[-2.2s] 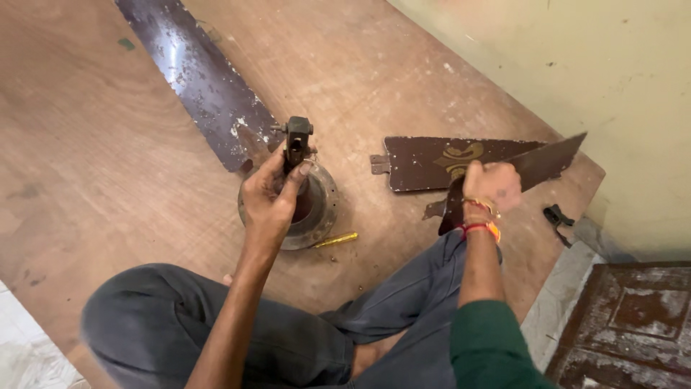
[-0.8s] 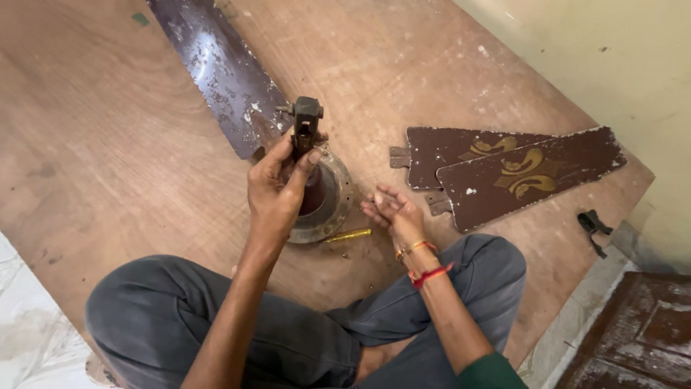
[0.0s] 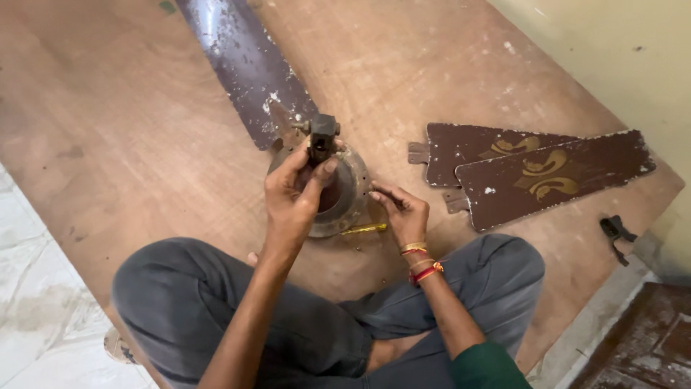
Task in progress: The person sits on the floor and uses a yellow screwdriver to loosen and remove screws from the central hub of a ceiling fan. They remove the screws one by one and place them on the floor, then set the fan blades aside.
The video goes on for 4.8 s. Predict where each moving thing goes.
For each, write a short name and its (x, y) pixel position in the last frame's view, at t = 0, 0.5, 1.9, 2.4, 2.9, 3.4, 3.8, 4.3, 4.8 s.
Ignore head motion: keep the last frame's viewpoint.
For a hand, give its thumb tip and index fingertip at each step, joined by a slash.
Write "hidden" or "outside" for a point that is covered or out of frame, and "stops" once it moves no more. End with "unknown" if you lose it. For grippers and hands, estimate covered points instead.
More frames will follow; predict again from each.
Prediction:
right hand: (378, 196)/(377, 183) (373, 191)/(373, 183) (373, 198)/(368, 188) (359, 200)/(375, 189) stops

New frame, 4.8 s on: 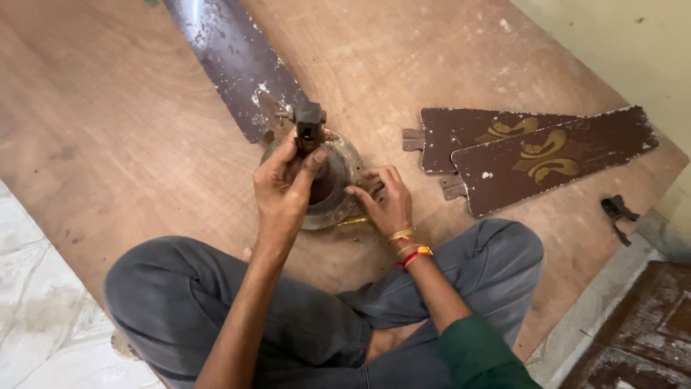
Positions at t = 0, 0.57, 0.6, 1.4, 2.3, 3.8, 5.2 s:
small metal screw: (356, 240) (356, 240) (356, 240) (356, 240) hidden (374, 164) (357, 165)
right hand: (354, 186)/(366, 176) (355, 188)/(363, 176) (356, 188)/(359, 175) (356, 185)/(368, 177) (350, 246)/(349, 233) (378, 168)/(380, 158) (372, 176)/(357, 160)

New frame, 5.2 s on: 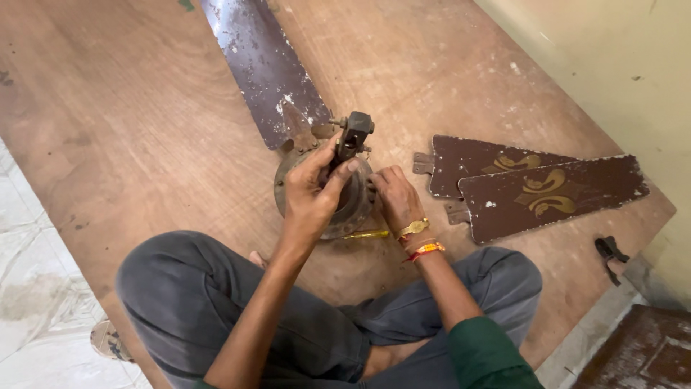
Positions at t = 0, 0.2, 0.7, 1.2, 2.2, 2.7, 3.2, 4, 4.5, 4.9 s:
yellow screwdriver: (365, 234) (365, 234) (365, 234) (365, 234) (365, 234) (365, 234) (365, 234) (365, 234) (395, 230) (406, 191)
right hand: (384, 193)/(372, 176) (371, 187)/(373, 182) (363, 175)/(374, 183) (379, 185)/(382, 176) (384, 176)/(388, 192) (368, 177)/(379, 186) (367, 178)/(385, 181) (382, 229)/(388, 218) (401, 231)/(406, 223) (418, 188)/(423, 173)

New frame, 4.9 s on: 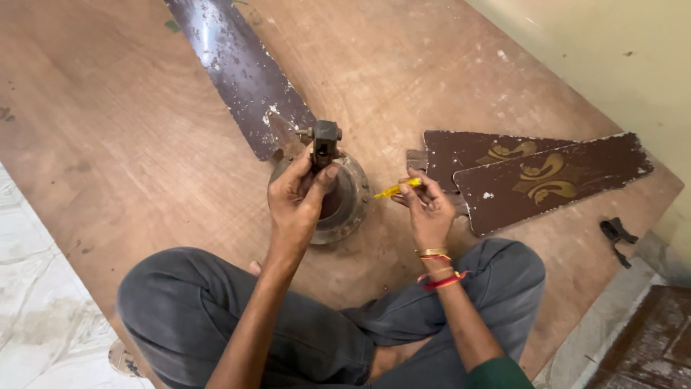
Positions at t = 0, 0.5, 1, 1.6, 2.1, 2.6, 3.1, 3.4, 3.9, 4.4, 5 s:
yellow screwdriver: (394, 189) (387, 189) (383, 192) (369, 195) (367, 191) (368, 189) (366, 189) (367, 193) stops
right hand: (406, 184)/(410, 169) (395, 189)/(403, 169) (393, 191)/(397, 171) (384, 196)/(377, 178) (367, 195)/(366, 173) (371, 188)/(371, 161) (370, 184)/(369, 159) (368, 187)/(371, 161) (369, 189)/(371, 164) stops

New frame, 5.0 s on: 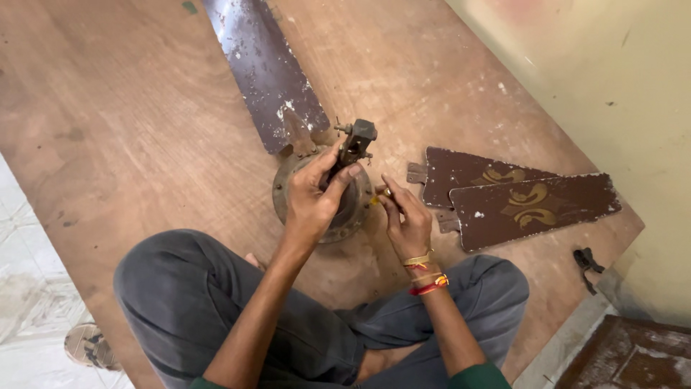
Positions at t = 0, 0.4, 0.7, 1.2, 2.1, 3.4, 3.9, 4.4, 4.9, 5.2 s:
yellow screwdriver: (377, 198) (373, 195) (369, 195) (383, 191) (389, 178) (372, 178) stops
left hand: (356, 168)/(347, 140) (355, 168)/(345, 138) (358, 164)/(349, 143) (357, 161)/(354, 146) (336, 158)/(334, 141) (341, 164)/(336, 140) (345, 165)/(347, 148) (353, 168)/(349, 149) stops
right hand: (380, 196)/(385, 172) (378, 197)/(378, 178) (379, 201)/(372, 185) (388, 191)/(393, 172) (395, 175)/(406, 160) (377, 175)/(379, 157) (381, 170)/(383, 150) (381, 176)/(382, 154) (375, 176)/(378, 153) (373, 177)/(383, 162)

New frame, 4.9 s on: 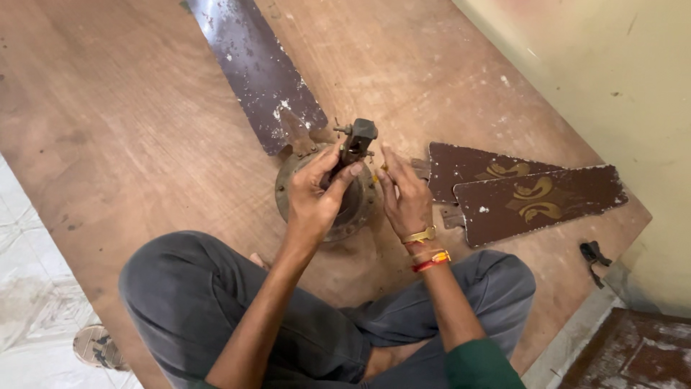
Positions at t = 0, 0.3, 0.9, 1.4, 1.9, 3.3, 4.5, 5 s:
ceiling fan hub with downrod and attached blade: (338, 193) (340, 195) (339, 195) (338, 195) (337, 193) (352, 196) stops
yellow screwdriver: (378, 176) (381, 178) (379, 178) (378, 179) (378, 179) (393, 207) (398, 275) (405, 256)
left hand: (359, 168)/(352, 146) (359, 168)/(351, 145) (360, 168)/(353, 145) (358, 168)/(350, 139) (360, 164)/(355, 146) (360, 174)/(358, 148) (364, 168)/(367, 154) (366, 173)/(366, 154)
right hand: (379, 175)/(382, 152) (376, 176)/(386, 161) (376, 172)/(384, 150) (383, 176)/(381, 151) (386, 175)/(387, 161) (378, 201)/(377, 207) (428, 228)/(415, 237) (426, 222)/(417, 227)

